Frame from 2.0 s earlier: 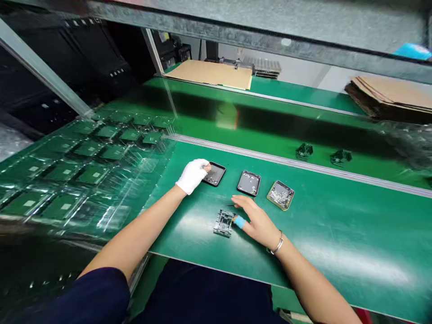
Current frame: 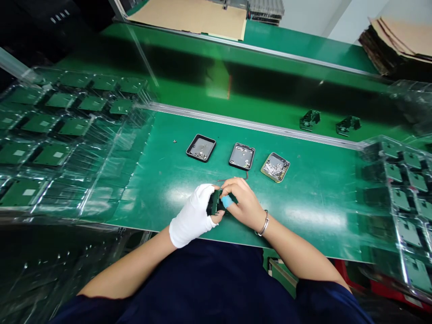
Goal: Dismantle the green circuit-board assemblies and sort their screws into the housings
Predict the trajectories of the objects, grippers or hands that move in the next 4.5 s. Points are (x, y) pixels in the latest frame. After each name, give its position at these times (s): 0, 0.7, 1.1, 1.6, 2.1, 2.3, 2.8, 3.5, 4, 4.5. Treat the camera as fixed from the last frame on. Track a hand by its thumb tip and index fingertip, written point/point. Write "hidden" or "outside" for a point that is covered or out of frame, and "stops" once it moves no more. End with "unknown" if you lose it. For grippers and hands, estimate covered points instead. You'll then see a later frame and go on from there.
green circuit-board assembly: (215, 202) (215, 199) (219, 198) (219, 197) (217, 197) (217, 198) (218, 201) (218, 208) (215, 198) (209, 193)
black L-shaped hex key: (230, 179) (230, 179) (230, 179) (230, 179) (230, 179) (230, 179) (230, 179) (230, 179) (230, 179) (218, 189)
left hand: (222, 208)/(219, 191) (216, 194)/(222, 189) (222, 202)/(221, 185) (207, 194)/(205, 178) (218, 209)/(217, 182) (218, 202)/(219, 185) (218, 204)/(220, 189) (215, 196)/(214, 201) (215, 212)/(210, 185) (202, 202)/(200, 183)
right hand: (225, 196)/(222, 199) (226, 197)/(221, 198) (231, 185)/(226, 184) (249, 150)/(245, 153) (231, 185)/(230, 188) (225, 195)/(225, 197) (229, 195)/(225, 196) (227, 204)/(218, 203) (232, 189)/(226, 188) (227, 190)/(220, 191)

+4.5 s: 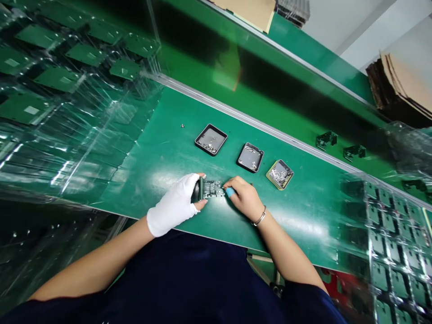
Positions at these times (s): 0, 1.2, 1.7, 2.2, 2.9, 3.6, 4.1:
green circuit-board assembly: (210, 189) (210, 182) (234, 199) (240, 205) (296, 244) (221, 208) (215, 201)
black L-shaped hex key: (225, 188) (228, 182) (247, 183) stops
left hand: (203, 197)/(205, 178) (206, 198)/(205, 177) (211, 202)/(211, 178) (208, 202)/(209, 178) (216, 191)/(216, 187) (218, 189)/(225, 182) (222, 190)/(225, 185)
right hand: (231, 190)/(223, 189) (230, 188)/(226, 184) (220, 209)/(213, 205) (287, 173)/(279, 171) (268, 180)/(261, 177) (227, 190)/(225, 192) (225, 192)/(222, 192)

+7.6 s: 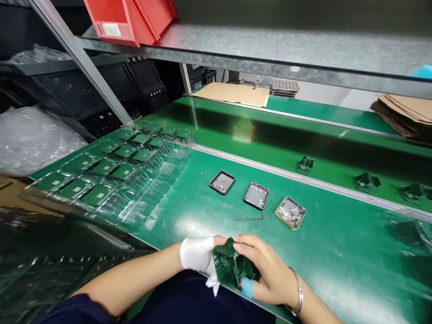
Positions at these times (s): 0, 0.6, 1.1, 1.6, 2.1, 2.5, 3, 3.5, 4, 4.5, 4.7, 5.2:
green circuit-board assembly: (233, 264) (238, 235) (234, 232) (234, 232) (234, 232) (236, 235) (227, 239) (228, 241) (228, 244) (230, 238) (234, 239) (231, 237)
left hand: (228, 235)/(225, 273) (199, 174)/(200, 176) (202, 174)/(202, 177) (224, 223)/(217, 240) (231, 248)/(221, 267) (237, 250)/(238, 220) (230, 247)/(234, 226) (231, 250)/(233, 231) (231, 251)/(235, 234) (232, 235)/(239, 231) (232, 236)/(236, 230) (233, 240)/(235, 229)
right hand: (238, 280)/(234, 245) (233, 247)/(237, 219) (245, 245)/(245, 219) (231, 248)/(222, 241) (233, 266)/(226, 267) (257, 222)/(258, 225) (252, 225)/(250, 228) (241, 244)/(236, 244) (240, 242)/(236, 242) (240, 242)/(237, 240) (245, 245)/(237, 238) (245, 242)/(234, 230)

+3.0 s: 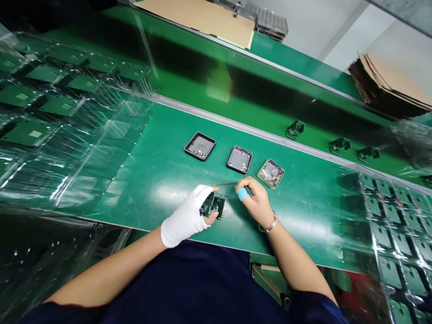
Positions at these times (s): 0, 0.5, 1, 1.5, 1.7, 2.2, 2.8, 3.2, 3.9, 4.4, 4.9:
left hand: (216, 211)/(219, 192) (217, 214)/(219, 197) (218, 215)/(220, 199) (218, 201)/(224, 196) (217, 202)/(222, 195) (218, 205)/(220, 195) (212, 199)/(213, 202) (208, 195)/(211, 187) (222, 196)/(219, 203) (220, 211)/(211, 215) (214, 213)/(215, 194)
right hand: (238, 189)/(237, 192) (227, 208)/(222, 209) (227, 206)/(223, 207) (226, 206)/(224, 206) (231, 207)/(223, 203) (231, 205)/(220, 196) (226, 202)/(216, 198) (249, 161)/(245, 162) (218, 199)/(223, 193) (218, 216)/(219, 215) (230, 206)/(221, 206)

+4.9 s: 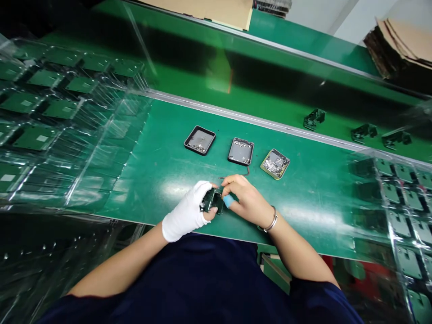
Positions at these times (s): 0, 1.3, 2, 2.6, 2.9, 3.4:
green circuit-board assembly: (213, 201) (213, 208) (209, 190) (202, 186) stops
black L-shaped hex key: (236, 176) (236, 176) (225, 178) (220, 182) stops
left hand: (216, 206)/(217, 188) (210, 198)/(209, 201) (202, 202)/(203, 179) (191, 196)/(196, 172) stops
right hand: (232, 199)/(223, 200) (225, 201)/(216, 200) (229, 182)/(223, 180) (225, 188)/(214, 187) (224, 187)/(216, 188) (224, 191)/(217, 191)

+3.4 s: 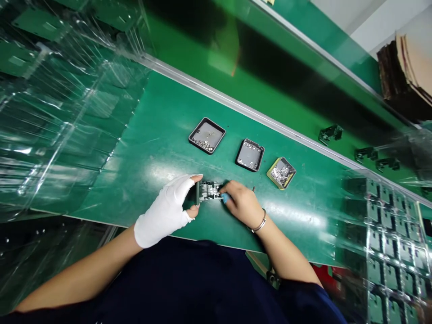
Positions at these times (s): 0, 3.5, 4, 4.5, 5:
green circuit-board assembly: (207, 191) hidden hidden (210, 194) (209, 199)
black L-shaped hex key: (225, 186) (253, 192) stops
right hand: (228, 196)/(220, 195) (245, 181)/(248, 182) unknown

